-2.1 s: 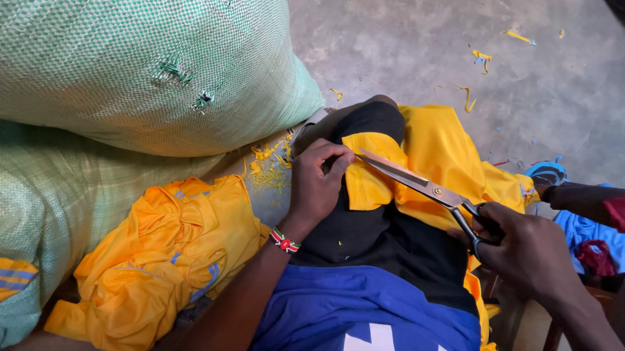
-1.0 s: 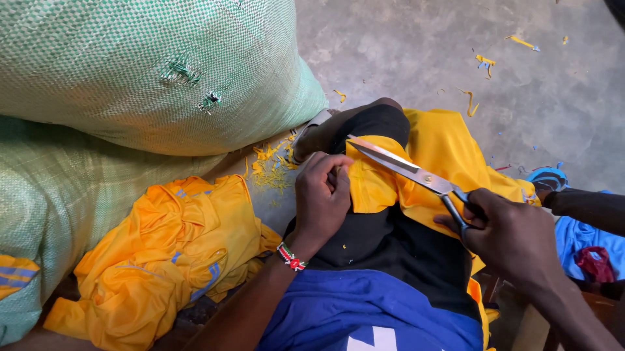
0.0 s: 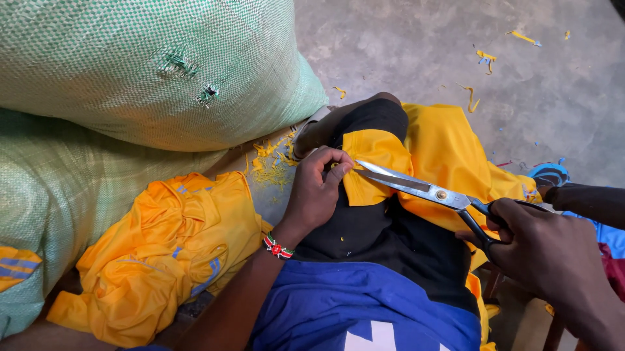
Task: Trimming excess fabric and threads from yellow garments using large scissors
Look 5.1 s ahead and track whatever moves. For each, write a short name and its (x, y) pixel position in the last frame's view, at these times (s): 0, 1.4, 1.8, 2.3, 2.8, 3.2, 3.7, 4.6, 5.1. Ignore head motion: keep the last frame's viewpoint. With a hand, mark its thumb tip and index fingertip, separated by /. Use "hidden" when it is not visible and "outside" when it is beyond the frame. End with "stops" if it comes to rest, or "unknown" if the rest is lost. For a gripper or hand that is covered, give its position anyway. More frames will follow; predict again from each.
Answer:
large tailor scissors: (442, 195) (444, 199) (429, 196) (449, 187) (452, 186) (454, 188) (446, 189) (441, 185) (376, 155)
left hand: (346, 169)/(349, 168) (338, 171)/(338, 171) (343, 173)/(344, 173) (298, 147)/(301, 146) (366, 180)/(369, 161) (348, 155)/(351, 154) (216, 135)/(217, 132) (311, 142)/(316, 139) (241, 162)/(239, 149)
right hand: (472, 243)/(507, 232) (468, 250)/(518, 243) (470, 246)/(492, 229) (476, 240)/(514, 237) (465, 235)/(513, 236) (469, 238)/(511, 237) (466, 237)/(505, 239) (477, 232)/(499, 228) (387, 208)/(408, 195)

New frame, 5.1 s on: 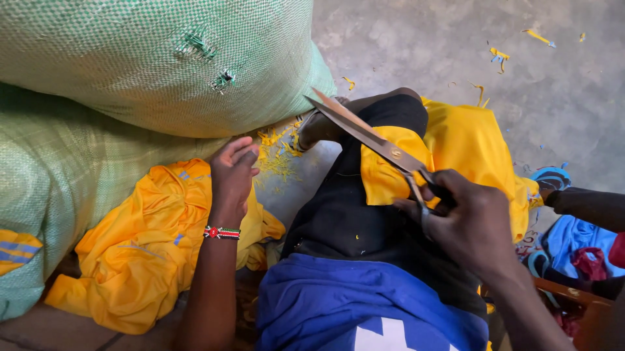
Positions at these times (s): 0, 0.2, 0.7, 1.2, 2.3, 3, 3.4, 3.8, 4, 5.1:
large tailor scissors: (395, 154) (360, 144) (378, 140) (357, 138) (441, 111) (426, 100) (425, 105) (426, 107) (431, 138) (482, 179)
yellow jersey with blue stripes: (459, 151) (459, 151) (459, 151) (459, 151) (487, 176) (478, 170) (476, 172) (479, 176) (455, 155) (449, 187)
left hand: (253, 153)/(251, 140) (250, 149)/(247, 164) (249, 159)/(249, 154) (209, 122)/(207, 115) (373, 149)/(386, 133) (385, 164)/(383, 152) (374, 142)/(381, 146) (366, 133)/(370, 135) (356, 139)/(362, 135) (361, 134)/(360, 120)
right hand: (404, 208)/(426, 196) (370, 197)/(398, 183) (397, 199)/(400, 185) (375, 195)/(389, 181) (419, 166)/(433, 165) (405, 152)/(417, 158) (410, 154)/(420, 158) (415, 161)/(423, 163) (429, 191)/(463, 191) (490, 241)/(541, 240)

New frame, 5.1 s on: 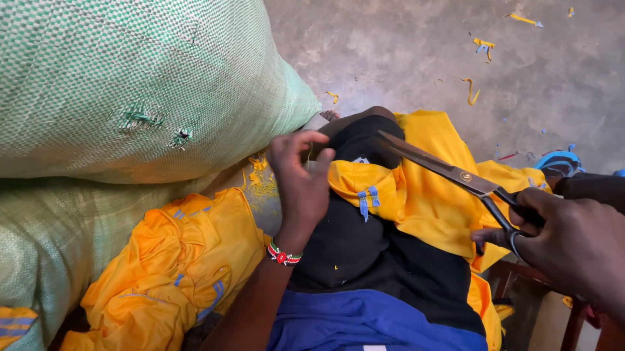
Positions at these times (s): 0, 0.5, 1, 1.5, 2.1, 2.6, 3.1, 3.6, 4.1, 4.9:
large tailor scissors: (466, 177) (473, 196) (469, 199) (414, 137) (413, 151) (432, 182) (459, 234) (444, 242) (439, 240) (438, 237)
yellow jersey with blue stripes: (435, 190) (432, 192) (433, 197) (444, 161) (451, 170) (446, 164) (441, 179) (433, 179) stops
left hand: (330, 157)/(326, 143) (364, 164)/(365, 166) (361, 156)/(363, 158) (292, 167)/(289, 156) (381, 188)/(386, 210) (377, 159)/(374, 145) (406, 217)/(402, 164) (407, 236)/(405, 185) (412, 234)/(404, 177) (413, 231)/(409, 180)
right hand: (483, 242)/(537, 235) (489, 259)/(538, 254) (509, 259)/(532, 254) (405, 194)/(430, 195) (400, 228)/(426, 225) (433, 242)/(451, 239) (457, 300)/(491, 290) (435, 331)/(475, 288) (435, 322)/(481, 296) (425, 316)/(475, 292)

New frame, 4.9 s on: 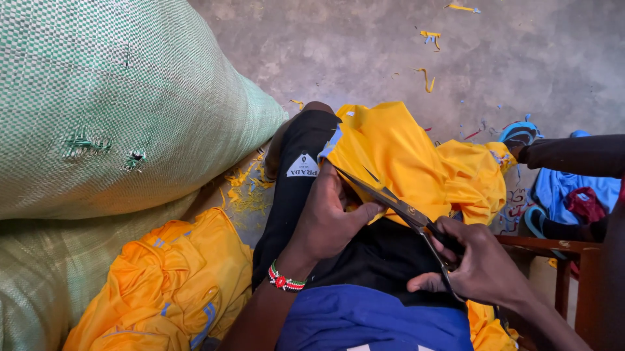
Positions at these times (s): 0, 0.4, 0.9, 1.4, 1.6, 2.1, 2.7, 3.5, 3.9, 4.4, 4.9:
left hand: (379, 210)/(367, 163) (376, 206)/(367, 161) (373, 204)/(364, 168) (384, 213)/(377, 181) (375, 202)/(368, 187) (375, 216)/(365, 175) (361, 206)/(362, 172) (373, 218)/(363, 169) (378, 220)/(367, 175) (365, 212)/(361, 171) (376, 222)/(368, 179)
right hand: (411, 291)/(454, 259) (414, 274)/(446, 260) (417, 292)/(459, 258) (414, 278)/(454, 258) (419, 275)/(457, 259) (412, 300)/(458, 268) (417, 290)/(460, 273) (414, 290)/(457, 273) (408, 289)/(453, 266) (413, 293)/(461, 266) (402, 291)/(446, 265)

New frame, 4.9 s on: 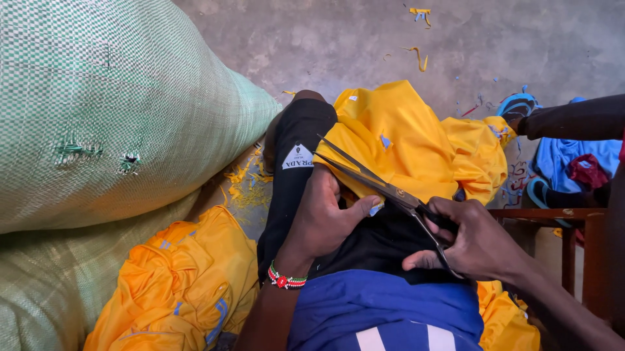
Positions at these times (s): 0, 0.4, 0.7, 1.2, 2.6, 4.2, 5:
large tailor scissors: (400, 195) (397, 189) (365, 252) (360, 249) (358, 236) stops
yellow jersey with blue stripes: (395, 141) (393, 141) (390, 146) (393, 136) (378, 123) (379, 181) (375, 147)
left hand: (375, 202)/(364, 161) (366, 200)/(362, 171) (217, 164)/(197, 148) (432, 183)/(433, 179) (404, 201)/(395, 140) unknown
right hand: (408, 270)/(450, 239) (408, 247)/(445, 234) (405, 288)/(423, 258) (427, 274)/(421, 252) (419, 199)/(416, 169) unknown

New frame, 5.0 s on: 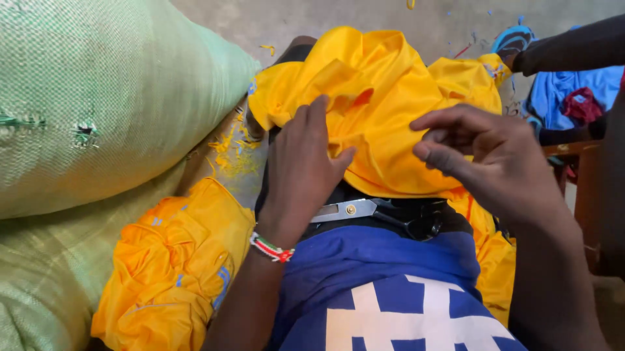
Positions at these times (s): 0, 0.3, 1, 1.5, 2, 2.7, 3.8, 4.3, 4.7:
yellow jersey with blue stripes: (366, 112) (364, 104) (365, 81) (438, 103) (432, 110) (386, 100) (367, 114) (428, 104) (353, 92)
left hand: (347, 147)/(323, 96) (294, 159)/(293, 123) (311, 125)/(299, 132) (565, 271)/(529, 259) (510, 286)/(577, 251) (404, 184)/(405, 180) (252, 27)/outside (268, 110)/(224, 62) (275, 62)/(258, 38)
right hand: (419, 156)/(416, 136) (367, 182)/(355, 183) (341, 146)/(330, 153) (343, 134)/(336, 141) (373, 121)/(368, 124) (392, 143)/(386, 142) (427, 146)/(416, 139) (353, 98)/(342, 91) (379, 108)/(365, 98)

